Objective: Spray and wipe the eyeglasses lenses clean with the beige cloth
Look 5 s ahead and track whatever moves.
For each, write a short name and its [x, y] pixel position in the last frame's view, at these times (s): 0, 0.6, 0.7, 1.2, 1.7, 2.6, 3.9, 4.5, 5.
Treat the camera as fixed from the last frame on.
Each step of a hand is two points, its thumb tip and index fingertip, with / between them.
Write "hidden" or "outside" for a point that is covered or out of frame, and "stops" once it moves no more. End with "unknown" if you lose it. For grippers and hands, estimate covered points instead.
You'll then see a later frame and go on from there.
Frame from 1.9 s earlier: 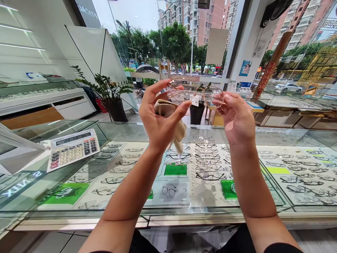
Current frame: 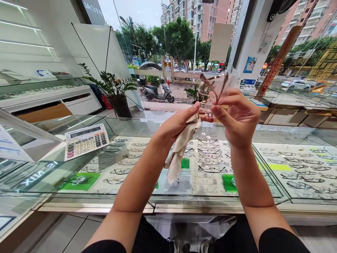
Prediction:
beige cleaning cloth: [180, 146] [149, 148] [150, 149] [173, 145] [177, 153] [169, 147] [181, 147] [182, 152] [183, 153]
thin rose-gold eyeglasses: [212, 95] [177, 159] [175, 160] [175, 161] [181, 164] stops
thin round metal eyeglasses: hidden hidden hidden [185, 142] [186, 146] [177, 128] [190, 135] [194, 135] [194, 138]
left hand: [203, 103]/[203, 116] [151, 122]/[150, 125] [153, 125]/[153, 127] [180, 144]/[180, 145] [181, 156]/[182, 156] [178, 129]/[176, 130] [191, 136]/[186, 139] [193, 137]/[190, 140] [196, 138]/[193, 141]
right hand: [212, 107]/[212, 105] [178, 162]/[180, 162] [179, 164]/[181, 165] [178, 168]/[182, 169] [190, 144]/[193, 147] [205, 138]/[206, 138] [197, 141]/[198, 142] [197, 137]/[196, 140] [195, 140]/[196, 143]

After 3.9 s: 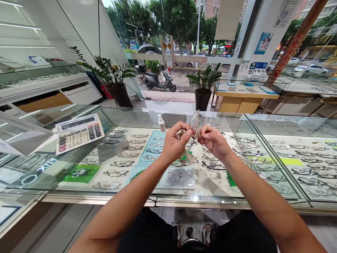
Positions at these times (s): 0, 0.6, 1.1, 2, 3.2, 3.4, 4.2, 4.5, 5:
beige cleaning cloth: [183, 144] [184, 150] [185, 152] [187, 153] [186, 145] [187, 147] [185, 148] [186, 151] [182, 150]
thin round metal eyeglasses: [194, 129] [198, 129] [199, 132] [199, 130] [200, 123] [197, 124] [194, 126] stops
left hand: [195, 130]/[189, 134] [198, 132]/[193, 135] [202, 133]/[197, 137] [197, 131]/[195, 135] [193, 128]/[191, 131] [197, 130]/[194, 132] [193, 127]/[191, 128] [197, 129]/[196, 132] [195, 127]/[192, 128]
right hand: [202, 136]/[204, 137] [202, 131]/[201, 135] [199, 134]/[200, 138] [199, 135]/[199, 140] [214, 122]/[215, 121] [205, 125]/[221, 115] [195, 137]/[197, 125] [191, 139]/[191, 129] [194, 138]/[191, 131]

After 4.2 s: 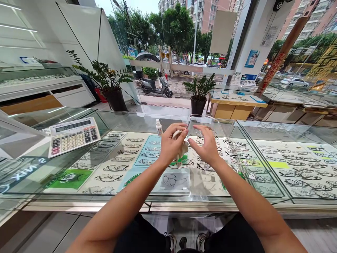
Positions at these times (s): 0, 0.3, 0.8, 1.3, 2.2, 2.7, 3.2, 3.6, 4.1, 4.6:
beige cleaning cloth: [182, 148] [182, 151] [178, 151] [177, 152] [175, 151] [159, 144] [137, 147] stops
thin round metal eyeglasses: [190, 129] [191, 130] [191, 131] [191, 132] [192, 133] [198, 132] [198, 132] [200, 130] [198, 131] [194, 136]
small white spray bottle: [159, 127] [159, 127] [159, 127] [159, 127] [159, 127] [159, 126] [159, 126] [160, 122] [172, 132] [180, 134]
left hand: [188, 130]/[187, 132] [193, 132]/[191, 135] [191, 131]/[188, 132] [193, 135]/[186, 135] [184, 139]/[189, 137] [164, 122]/[165, 123] [166, 128]/[159, 123] [167, 124]/[165, 123] [168, 116]/[176, 137] [184, 130]/[182, 137]
right hand: [191, 140]/[192, 129] [187, 141]/[187, 132] [189, 141]/[187, 134] [189, 143]/[185, 137] [188, 145]/[184, 140] [192, 141]/[188, 136] [196, 135]/[191, 139] [202, 133]/[195, 140] [197, 134]/[191, 140] [189, 141]/[183, 146]

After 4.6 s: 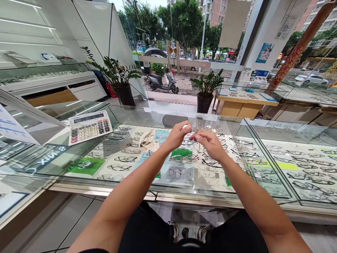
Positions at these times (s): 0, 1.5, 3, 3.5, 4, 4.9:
beige cleaning cloth: [147, 140] [147, 140] [202, 119] [214, 112] [211, 114] [212, 116]
thin round metal eyeglasses: [201, 131] [206, 125] [208, 99] [219, 94] [221, 96] [217, 92]
small white spray bottle: [186, 129] [162, 123] hidden [168, 110] stops
left hand: [191, 125]/[189, 132] [163, 128]/[158, 122] [203, 85]/[199, 93] [225, 85]/[210, 88] [233, 91]/[224, 96] [224, 99]/[211, 96]
right hand: [195, 136]/[190, 141] [205, 127]/[198, 128] [215, 86]/[206, 91] [227, 83]/[211, 83] [226, 82]/[213, 83] [221, 85]/[217, 95]

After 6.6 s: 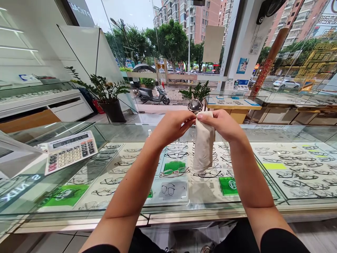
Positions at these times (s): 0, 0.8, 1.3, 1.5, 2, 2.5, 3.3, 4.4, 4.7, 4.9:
beige cleaning cloth: [203, 141] [197, 129] [196, 127] [192, 123] [190, 122] stops
thin round metal eyeglasses: [196, 109] [205, 112] [204, 114] [201, 115] stops
left hand: [195, 121]/[195, 123] [207, 114]/[201, 114] [206, 114]/[203, 113] [201, 108]/[197, 111] [204, 111]/[196, 113] [202, 110]/[196, 114] [204, 113]/[194, 116] [201, 113]/[194, 114] [201, 107]/[192, 115] [198, 107]/[192, 116]
right hand: [196, 116]/[198, 124] [204, 101]/[203, 103] [203, 103]/[203, 104] [208, 106]/[209, 110] [206, 111]/[208, 112] [203, 111]/[205, 116] [204, 115]/[206, 116] [207, 118]/[212, 117] stops

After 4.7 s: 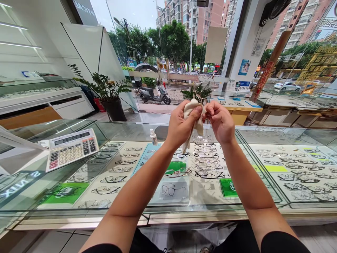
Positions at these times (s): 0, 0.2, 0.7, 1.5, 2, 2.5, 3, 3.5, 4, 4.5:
beige cleaning cloth: [193, 121] [194, 122] [196, 120] [197, 123] [197, 123] [197, 128] [192, 127] [177, 131] [176, 132] [181, 126]
thin round metal eyeglasses: [204, 112] [204, 113] [205, 112] [205, 111] [205, 114] [206, 112] [206, 117] [196, 119] [193, 118] [196, 117]
left hand: [206, 108]/[196, 115] [204, 107]/[196, 116] [209, 112]/[200, 117] [208, 112]/[201, 118] [209, 112]/[203, 116] [209, 117]/[203, 117] [188, 98]/[189, 114] [185, 99]/[178, 117] [184, 101]/[171, 118] [188, 104]/[184, 115]
right hand: [211, 118]/[214, 116] [212, 116]/[214, 116] [210, 115]/[215, 118] [209, 115]/[216, 117] [206, 105]/[205, 108] [206, 105]/[204, 107] [207, 106]/[206, 112] [194, 119]/[194, 124] [190, 121]/[191, 123] [191, 118]/[192, 121]

